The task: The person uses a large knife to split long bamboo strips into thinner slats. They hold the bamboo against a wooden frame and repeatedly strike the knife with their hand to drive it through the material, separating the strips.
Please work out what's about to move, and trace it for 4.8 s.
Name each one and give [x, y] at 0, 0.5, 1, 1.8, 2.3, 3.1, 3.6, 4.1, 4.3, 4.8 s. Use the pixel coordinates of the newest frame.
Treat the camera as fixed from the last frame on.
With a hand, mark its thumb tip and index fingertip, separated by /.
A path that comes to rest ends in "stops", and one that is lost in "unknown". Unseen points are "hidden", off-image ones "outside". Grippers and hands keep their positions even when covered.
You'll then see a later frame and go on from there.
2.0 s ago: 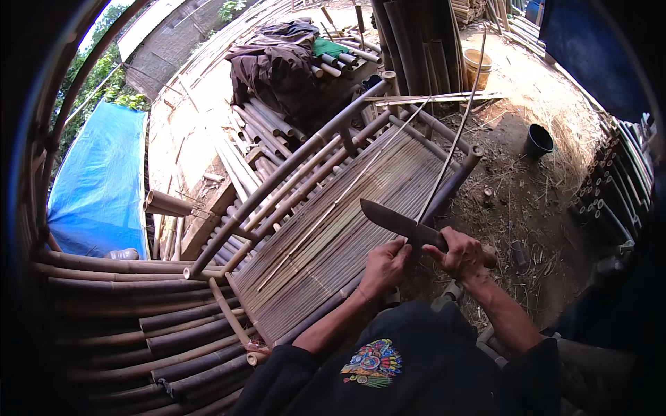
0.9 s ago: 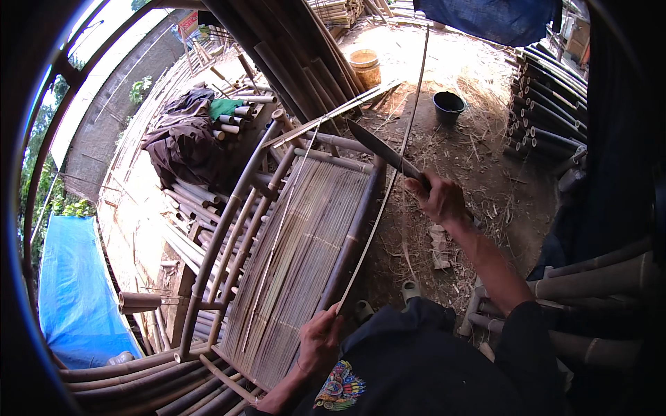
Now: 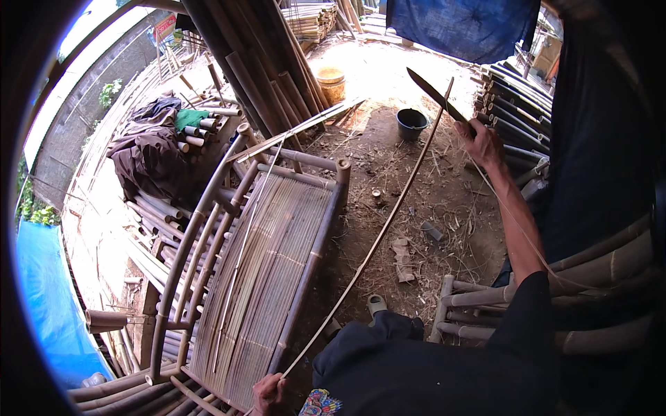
large knife: [441, 101] [491, 85] [325, 208] [379, 154] [398, 142] [337, 216] [335, 209] [358, 185] [337, 245] [426, 120]
long thin bamboo strip: [373, 250] [339, 247] [339, 201] [362, 224] [371, 234] [338, 220] [342, 231] [357, 238] [358, 237] [379, 254]
left hand: [285, 379]/[285, 377] [280, 369]/[280, 361] [322, 259]/[327, 248] [316, 330]/[318, 313] [310, 349]/[314, 334] [309, 285]/[322, 277] [317, 295]/[326, 278] [313, 342]/[323, 323] [312, 345]/[320, 328] [300, 383]/[308, 366]
right hand: [457, 126]/[469, 135] [494, 102]/[499, 122] [347, 239]/[365, 234] [395, 190]/[406, 199] [415, 175]/[424, 184] [364, 238]/[384, 232] [359, 231]/[380, 225] [380, 208]/[399, 207] [365, 258]/[384, 236] [444, 146]/[453, 160]

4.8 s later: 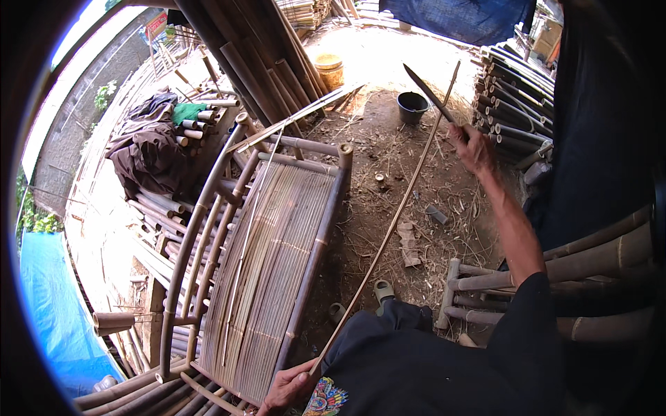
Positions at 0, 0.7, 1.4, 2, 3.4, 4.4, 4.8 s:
large knife: [433, 100] [522, 88] [348, 212] [395, 147] [413, 184] [354, 172] [365, 158]
long thin bamboo strip: [387, 237] [402, 246] [372, 200] [390, 207] [294, 261] [348, 212] [351, 201]
left hand: [309, 372]/[317, 354] [296, 379]/[310, 365] [348, 268]/[352, 256] [336, 322]/[341, 308] [350, 225]/[350, 218] [335, 272]/[334, 259] [321, 304]/[320, 290]
right hand: [452, 126]/[460, 141] [522, 100]/[522, 123] [375, 230]/[399, 212] [422, 173]/[435, 173] [385, 194]/[379, 206] [373, 198]/[393, 200] [386, 181]/[405, 183]

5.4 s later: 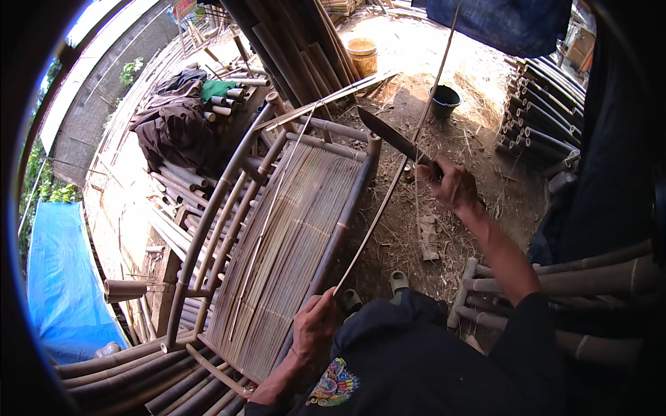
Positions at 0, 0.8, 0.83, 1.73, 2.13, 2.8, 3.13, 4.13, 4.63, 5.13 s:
large knife: [400, 144] [470, 103] [467, 103] [494, 108] [356, 211] [411, 136] [428, 132] [438, 130] [391, 147] [406, 141]
long thin bamboo strip: [390, 192] [393, 221] [392, 221] [368, 220] [377, 196] [390, 204] [400, 211] [401, 207] [384, 207] [392, 219]
left hand: [333, 306]/[334, 291] [299, 345]/[298, 344] [296, 345]/[296, 345] [318, 298]/[322, 290] [362, 231]/[369, 225] [352, 274]/[357, 259] [344, 298]/[349, 282] [376, 249]/[387, 227] [367, 248]/[372, 231] [364, 284]/[367, 266]
right hand: [417, 175]/[432, 180] [488, 125]/[499, 135] [484, 127]/[495, 137] [507, 144]/[516, 148] [385, 229]/[404, 221] [423, 180]/[435, 189] [436, 181]/[443, 186] [412, 159]/[412, 168] [406, 197]/[426, 190] [427, 183]/[438, 180]

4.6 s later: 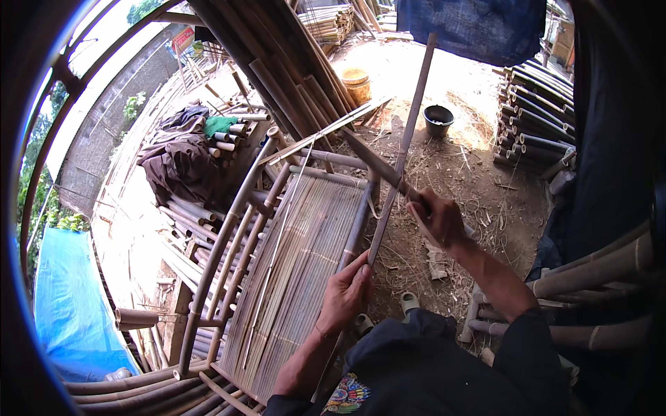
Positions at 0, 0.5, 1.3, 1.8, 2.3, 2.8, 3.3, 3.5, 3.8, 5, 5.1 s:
large knife: [383, 171] [397, 163] [471, 112] [380, 188] [392, 181] [445, 131] [428, 179] [431, 154] [467, 113] [389, 195] [356, 251]
long thin bamboo strip: [381, 227] [390, 238] [366, 264] [375, 244] [381, 255] [394, 264] [388, 249] [393, 246] [405, 243] [377, 240] [370, 231]
left hand: [368, 266]/[372, 250] [367, 300]/[371, 284] [338, 342]/[343, 330] [369, 278]/[365, 264] [371, 297]/[371, 279] [353, 344]/[353, 332] [360, 284]/[381, 301] [362, 287]/[380, 312] [338, 339]/[356, 337] [354, 306]/[362, 300] [359, 279]/[368, 275]
right hand: [401, 215]/[420, 208] [420, 201]/[431, 197] [483, 144]/[484, 162] [401, 219]/[417, 218] [410, 220]/[427, 214] [461, 155]/[474, 165] [415, 207]/[413, 204] [409, 188]/[411, 191] [446, 134]/[452, 152] [412, 221]/[428, 220] [384, 259]/[403, 247]

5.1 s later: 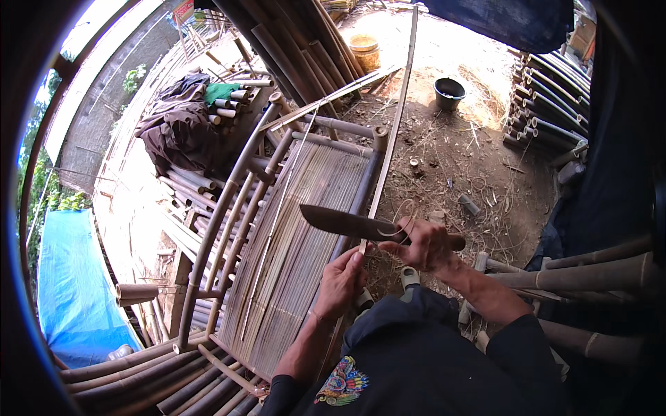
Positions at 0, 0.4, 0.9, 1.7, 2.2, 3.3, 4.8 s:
large knife: [359, 227] [421, 134] [445, 136] [438, 126] [529, 102] hidden [279, 125]
long thin bamboo strip: [375, 206] [402, 211] [398, 231] [404, 237] [415, 238] [166, 215] [243, 236]
left hand: [360, 258]/[370, 252] [355, 303]/[363, 294] [350, 323]/[362, 311] [362, 315]/[367, 300] [376, 318]/[377, 309] [181, 258]/[174, 246] [230, 276]/[232, 280]
right hand: [388, 238]/[409, 225] [439, 163]/[453, 171] [418, 173]/[419, 186] [455, 162]/[465, 166] [534, 130]/[531, 149] [509, 230]/[514, 218] [273, 142]/[282, 145]

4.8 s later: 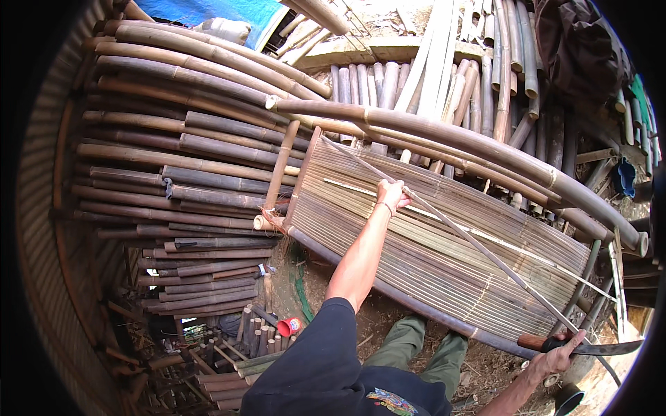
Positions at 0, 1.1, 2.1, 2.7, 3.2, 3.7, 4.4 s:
large knife: [593, 349] [561, 321] [484, 380] [471, 381] [473, 387] [545, 398] outside
long thin bamboo strip: [463, 235] [520, 226] [513, 214] [512, 211] hidden hidden hidden
long thin bamboo strip: [473, 232] [473, 232] [473, 232] [473, 232] [524, 256] [537, 351] [413, 415]
left hand: [401, 181]/[398, 182] [525, 230]/[511, 226] [522, 217]/[509, 214] [518, 228]/[517, 205] [528, 257]/[518, 250] [527, 356]/[515, 354] outside
right hand: [583, 329]/[575, 330] [547, 323]/[546, 323] [472, 385]/[470, 386] [458, 388]/[458, 390] [460, 395]/[459, 395] [531, 398]/[533, 388] outside

